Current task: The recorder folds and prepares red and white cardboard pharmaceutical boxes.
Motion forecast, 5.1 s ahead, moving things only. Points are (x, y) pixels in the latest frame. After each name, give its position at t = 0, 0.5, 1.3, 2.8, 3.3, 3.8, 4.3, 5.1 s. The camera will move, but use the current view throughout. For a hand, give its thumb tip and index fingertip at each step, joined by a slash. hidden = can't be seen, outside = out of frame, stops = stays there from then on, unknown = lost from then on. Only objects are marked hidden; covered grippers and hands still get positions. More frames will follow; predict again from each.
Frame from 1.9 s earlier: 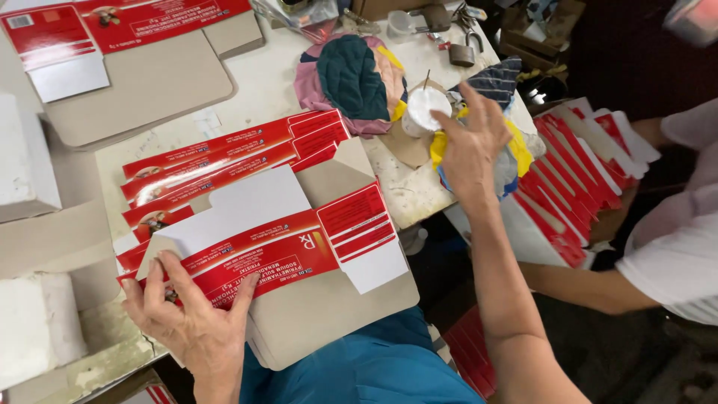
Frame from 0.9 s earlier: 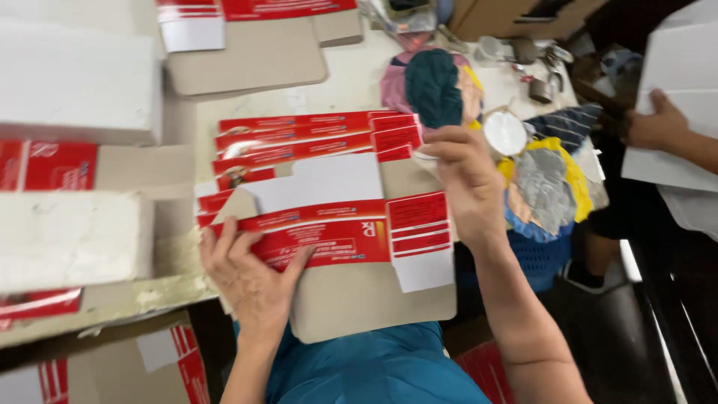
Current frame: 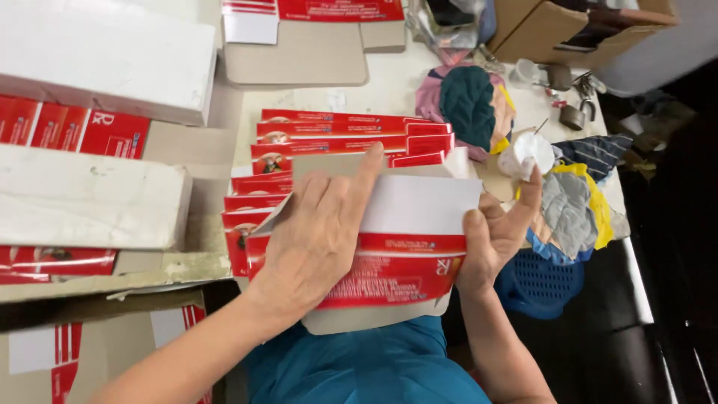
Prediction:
red and white cardboard box: (370, 241) (378, 245) (362, 261) hidden hidden hidden hidden hidden
red and white cardboard box: (305, 28) (305, 28) (305, 28) (342, 200) (427, 217) (409, 235) (339, 244) (344, 241)
left hand: (345, 203)/(365, 148) (391, 267)/(373, 261) (338, 237)/(333, 232) (330, 238)/(346, 217) (288, 200)/(276, 166) (278, 206)/(295, 178) (229, 222)/(257, 201) (335, 253)/(277, 198)
right hand: (455, 208)/(527, 166) (410, 240)/(404, 148) (446, 183)/(462, 132) (360, 235)/(335, 174) (565, 181)/(665, 106) (510, 233)/(560, 153) (414, 215)/(464, 164) (496, 182)/(509, 150)

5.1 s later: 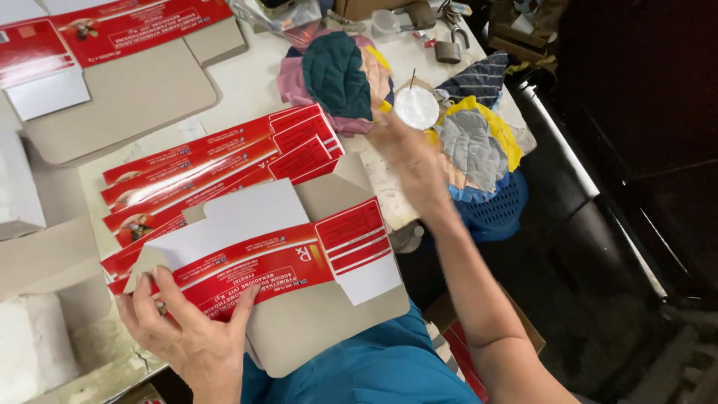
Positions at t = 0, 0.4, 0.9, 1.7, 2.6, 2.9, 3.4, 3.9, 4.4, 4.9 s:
red and white cardboard box: (275, 267) (272, 266) (273, 266) (256, 278) (249, 304) (273, 298) (278, 312) (256, 293) hidden hidden
stack of folded red boxes: (219, 168) (219, 168) (219, 168) (219, 168) (219, 168) (219, 168) (219, 168) (227, 216) (246, 274) (256, 296)
left hand: (259, 291)/(160, 272) (258, 289)/(160, 270) (259, 287)/(165, 269) (254, 279)/(193, 292) (269, 274)/(250, 250) (323, 303)/(300, 310) (299, 289)/(284, 283) (279, 273)/(218, 214) (248, 307)/(195, 209) (237, 336)/(211, 269)
right hand: (388, 154)/(387, 116) (437, 135)/(428, 102) (386, 169)/(360, 164) (209, 261)/(153, 263) (334, 292)/(309, 199) (292, 240)/(220, 158) (330, 209)/(290, 114) (248, 169)/(227, 110) (278, 292)/(207, 187) (311, 290)/(238, 202)

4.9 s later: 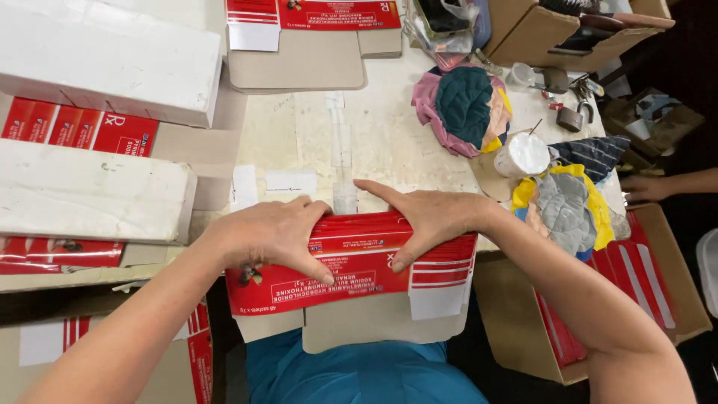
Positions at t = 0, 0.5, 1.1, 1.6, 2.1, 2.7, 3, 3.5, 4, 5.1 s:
stack of folded red boxes: (350, 258) (381, 168) (380, 207) (345, 160) (353, 172) (399, 184) (350, 215) (355, 193) (373, 154) (366, 150)
left hand: (326, 284)/(315, 224) (348, 218)/(324, 181) (358, 242)/(328, 212) (252, 234)/(216, 110) (284, 221)/(203, 138) (347, 253)/(291, 195) (290, 277)/(241, 237) (283, 250)/(220, 185) (296, 248)/(150, 155) (160, 204)/(203, 166)
right hand: (401, 272)/(362, 178) (392, 202)/(405, 77) (417, 168)/(406, 89) (449, 198)/(475, 46) (459, 177)/(476, 46) (335, 219)/(318, 135) (395, 190)/(385, 125) (456, 211)/(483, 75) (463, 212)/(506, 74) (455, 208)/(520, 75)

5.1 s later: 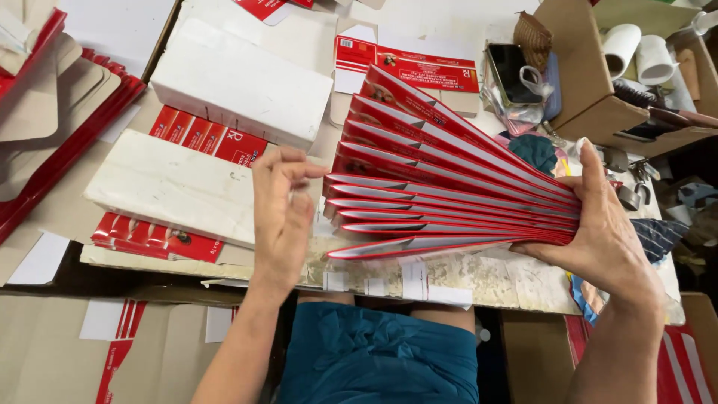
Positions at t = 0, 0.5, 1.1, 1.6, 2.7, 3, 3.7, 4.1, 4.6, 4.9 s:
stack of folded red boxes: (443, 185) (448, 191) (422, 175) (441, 199) (491, 264) (507, 350) (452, 213) (441, 209) (438, 224) (435, 211)
green and pink cloth pad: (531, 153) (531, 153) (531, 153) (534, 163) (471, 170) (401, 189) (421, 152) (342, 160) (353, 180) (348, 160)
left hand: (305, 191)/(322, 171) (313, 100)/(346, 84) (478, 221)/(522, 158) (484, 267)/(532, 179) (457, 191)/(488, 152) (413, 214)/(429, 188) (415, 165)/(427, 129) (352, 173)/(376, 156) (381, 194)/(391, 174) (348, 152)/(361, 133)
right hand: (518, 251)/(597, 142) (517, 258)/(600, 147) (503, 230)/(593, 128) (513, 195)/(519, 145) (581, 304)/(636, 213) (635, 382)/(687, 301) (519, 255)/(567, 155) (515, 255)/(562, 158) (519, 259)/(556, 162) (511, 252)/(553, 156)

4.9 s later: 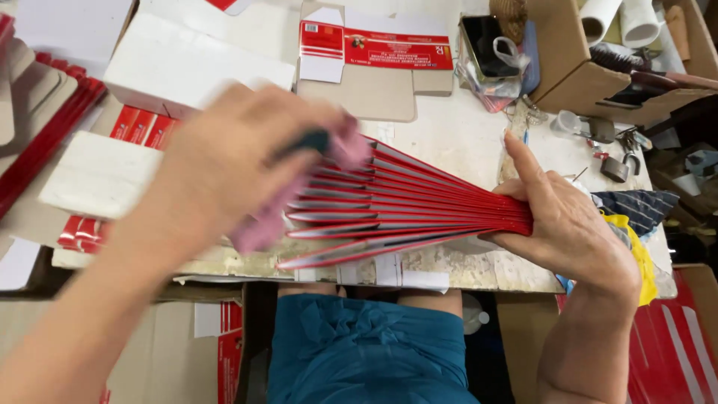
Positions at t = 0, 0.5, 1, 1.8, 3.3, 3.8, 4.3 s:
green and pink cloth pad: (301, 163) (195, 159) (230, 149) (278, 196) (272, 186) (309, 162) (275, 162)
left hand: (296, 155)/(307, 134) (269, 162)/(289, 151) (294, 150)/(314, 147) (318, 202)/(348, 184) (284, 173)/(301, 157) (353, 152)/(368, 136) (286, 128)/(302, 119)

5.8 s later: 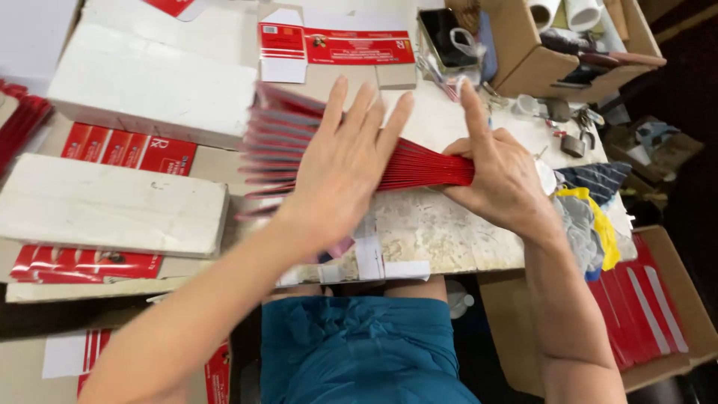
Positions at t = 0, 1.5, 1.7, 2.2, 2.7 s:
stack of folded red boxes: (359, 160) (342, 185) (361, 176) (324, 216) (304, 216)
green and pink cloth pad: (334, 247) (418, 146) (476, 149) (414, 150) (414, 150)
left hand: (372, 191)/(396, 97) (366, 219)/(366, 127) (353, 210)/(361, 138) (342, 215)/(348, 190) (268, 247)/(250, 185)
right hand: (438, 185)/(484, 78) (414, 190)/(401, 125) (476, 169)/(472, 110) (422, 244)/(414, 111) (360, 225)/(327, 127)

